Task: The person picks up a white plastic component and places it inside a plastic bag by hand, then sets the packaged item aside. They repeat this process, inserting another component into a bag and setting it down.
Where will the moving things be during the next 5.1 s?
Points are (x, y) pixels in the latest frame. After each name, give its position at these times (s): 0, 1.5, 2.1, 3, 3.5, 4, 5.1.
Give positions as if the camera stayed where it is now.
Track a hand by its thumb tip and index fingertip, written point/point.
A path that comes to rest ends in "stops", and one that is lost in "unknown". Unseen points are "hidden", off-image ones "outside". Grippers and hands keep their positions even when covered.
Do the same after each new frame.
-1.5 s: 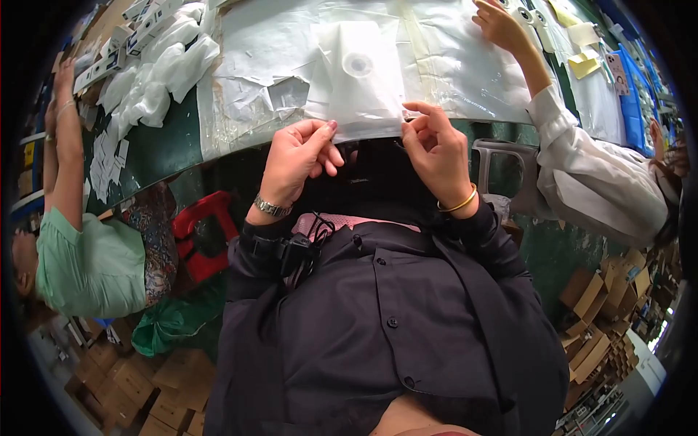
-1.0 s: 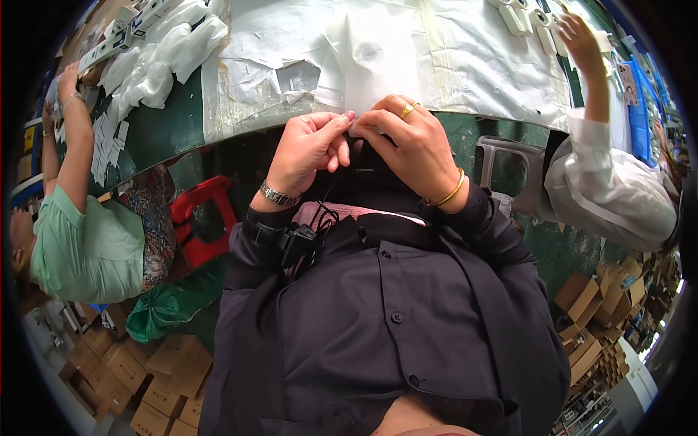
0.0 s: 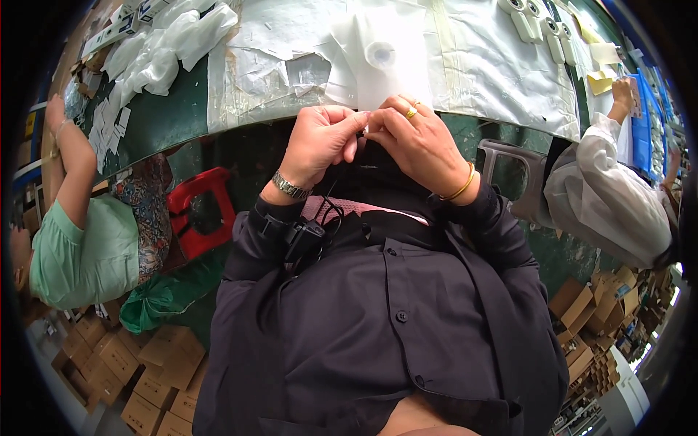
white handheld fan in a frosted bag: (387, 63) (380, 65) (372, 49) (378, 45) (327, 25) (157, 104) (167, 61)
left hand: (365, 110)/(364, 132) (359, 84)/(349, 84) (357, 60)/(351, 76) (395, 68)/(354, 57) (340, 48)/(304, 30) (156, 109)/(156, 109) (239, 78)/(228, 64)
right hand: (372, 135)/(380, 126) (396, 83)/(399, 87) (406, 62)/(420, 80) (402, 68)/(408, 62) (398, 63)/(406, 56) (400, 64)/(407, 64) (500, 26)/(515, 27)

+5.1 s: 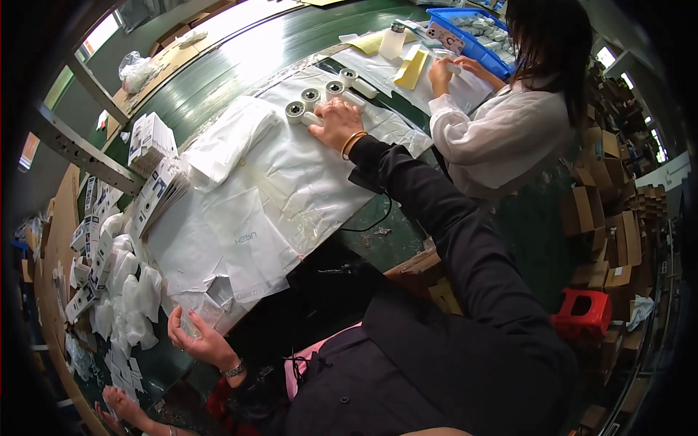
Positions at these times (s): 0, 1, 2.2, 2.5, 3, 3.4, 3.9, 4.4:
white handheld fan: (303, 114) (290, 187) stops
white handheld fan: (315, 100) (297, 166) stops
white handheld fan: (342, 93) (339, 94) (324, 160) stops
white handheld fan: (357, 82) (348, 80) (333, 139) stops
left hand: (189, 314)/(176, 309) (202, 304)/(197, 297) (200, 295)/(198, 291) stops
right hand: (307, 130)/(317, 117) (341, 104)/(355, 92) (342, 160)/(347, 151) (342, 156)/(344, 150) (340, 158)/(341, 153) (339, 159)/(341, 154) (338, 160)/(339, 154) (343, 158)/(344, 152)

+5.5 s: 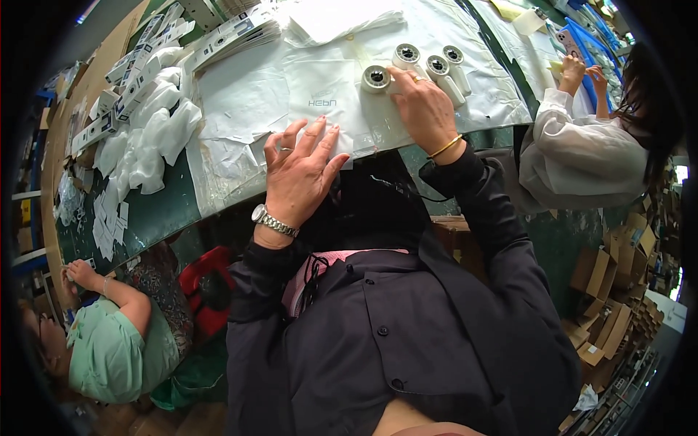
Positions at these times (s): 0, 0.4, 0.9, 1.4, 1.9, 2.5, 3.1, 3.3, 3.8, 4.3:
white handheld fan: (383, 81) (384, 109) (388, 109) (360, 132) (355, 146) (350, 160) (344, 143) (340, 139) (325, 130) (323, 129)
frosted plastic bag with logo: (325, 107) (315, 106) (323, 114) (320, 110) (316, 110) (312, 105) (313, 118) (309, 119) (310, 121) (316, 123)
left hand: (343, 157)/(336, 128) (349, 143)/(336, 118) (324, 147)/(319, 139) (334, 155)/(328, 148) (324, 140)/(321, 140) (319, 129)/(316, 128) (316, 141)/(306, 130) (317, 148)/(319, 147) (330, 152)/(333, 142) (322, 170)/(327, 159)
right hand: (395, 93)/(390, 70) (393, 103)/(385, 87) (375, 119)/(384, 92) (366, 160)/(366, 128) (366, 174)/(358, 142) (367, 186)/(350, 160) (350, 164)/(346, 127) (346, 164)/(347, 128) (338, 160)/(334, 126) (333, 151)/(332, 121)

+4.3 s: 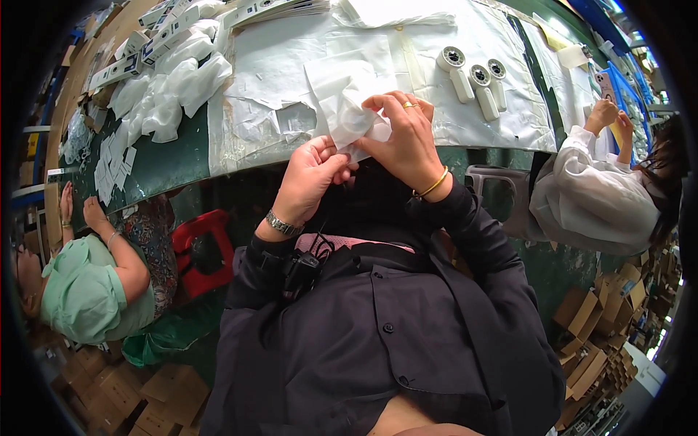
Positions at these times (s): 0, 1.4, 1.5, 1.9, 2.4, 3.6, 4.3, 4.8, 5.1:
white handheld fan: (354, 111) (355, 88) (356, 88) (356, 91) (354, 91) (355, 96) (353, 99) (348, 104) (325, 108)
frosted plastic bag with logo: (349, 104) (355, 112) (354, 113) (354, 106) (353, 103) (351, 127) (348, 111) (342, 103) (323, 106)
left hand: (345, 152)/(352, 142) (331, 151)/(333, 166) (327, 147)/(330, 162) (327, 147)/(331, 166) (331, 145)/(339, 165) (298, 151)/(297, 147) (334, 142)/(333, 136) (332, 111)/(321, 126) (311, 115)/(305, 128)
right hand: (360, 135)/(366, 106) (387, 153)/(388, 143) (378, 152)/(380, 146) (340, 166)/(345, 161) (336, 165)/(341, 158) (428, 149)/(430, 139) (374, 141)/(371, 133) (372, 101)/(381, 118) (362, 102)/(371, 119)

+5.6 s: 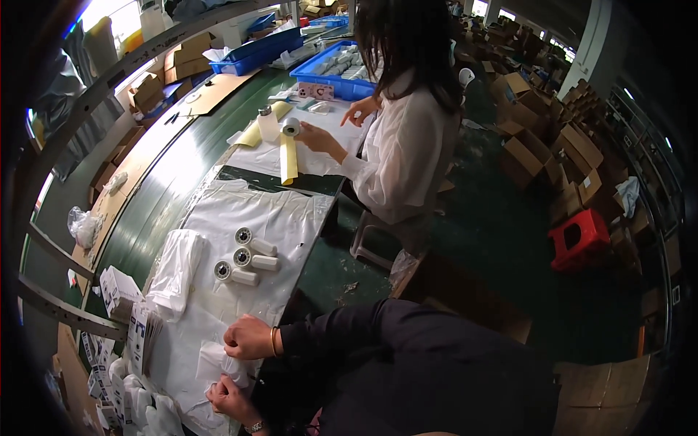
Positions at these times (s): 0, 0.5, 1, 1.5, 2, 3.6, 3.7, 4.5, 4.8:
white handheld fan: (224, 363) (224, 366) (229, 357) (231, 354) (194, 386) outside stops
white handheld fan: (233, 274) (233, 274) (233, 274) (233, 274) (233, 274) (233, 274) (233, 274) (240, 309) (242, 308)
frosted plastic bag with logo: (221, 363) (221, 366) (227, 357) (229, 352) (193, 384) outside stops
left hand: (221, 376)/(227, 383) (218, 373)/(224, 385) (242, 357)/(227, 370) (248, 363)/(227, 363) (208, 388)/(193, 394) (222, 400)/(207, 397) (227, 396)/(212, 392) (234, 386)/(228, 383) (237, 386)/(230, 384)
right hand: (230, 350)/(240, 349) (232, 353)/(235, 346) (233, 342)/(233, 338) (238, 344)/(237, 340) (242, 335)/(239, 331) (241, 316)/(237, 311) (243, 306)/(239, 300) (257, 287)/(243, 285) (252, 290)/(236, 286)

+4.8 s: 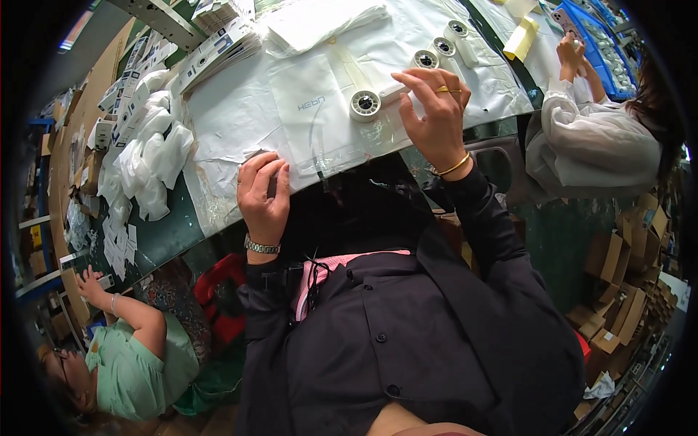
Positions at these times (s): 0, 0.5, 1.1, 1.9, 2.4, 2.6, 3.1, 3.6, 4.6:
white handheld fan: (377, 99) (367, 101) (377, 109) (382, 115) (339, 139) (338, 143) (341, 143) stops
left hand: (285, 169)/(280, 161) (284, 168)/(280, 162) (279, 170)/(277, 163) (279, 171)/(274, 162) (313, 155)/(308, 146) (317, 153)/(312, 144) (315, 148)/(311, 145) (311, 138)/(305, 138) (321, 155)/(316, 149)
right hand: (405, 94)/(396, 76) (353, 112)/(365, 78) (357, 138)/(368, 105) (380, 141)/(391, 110) (345, 173)/(356, 140) (347, 175)/(360, 147) (350, 171)/(365, 146) (351, 176)/(367, 149) (355, 173)/(373, 151)

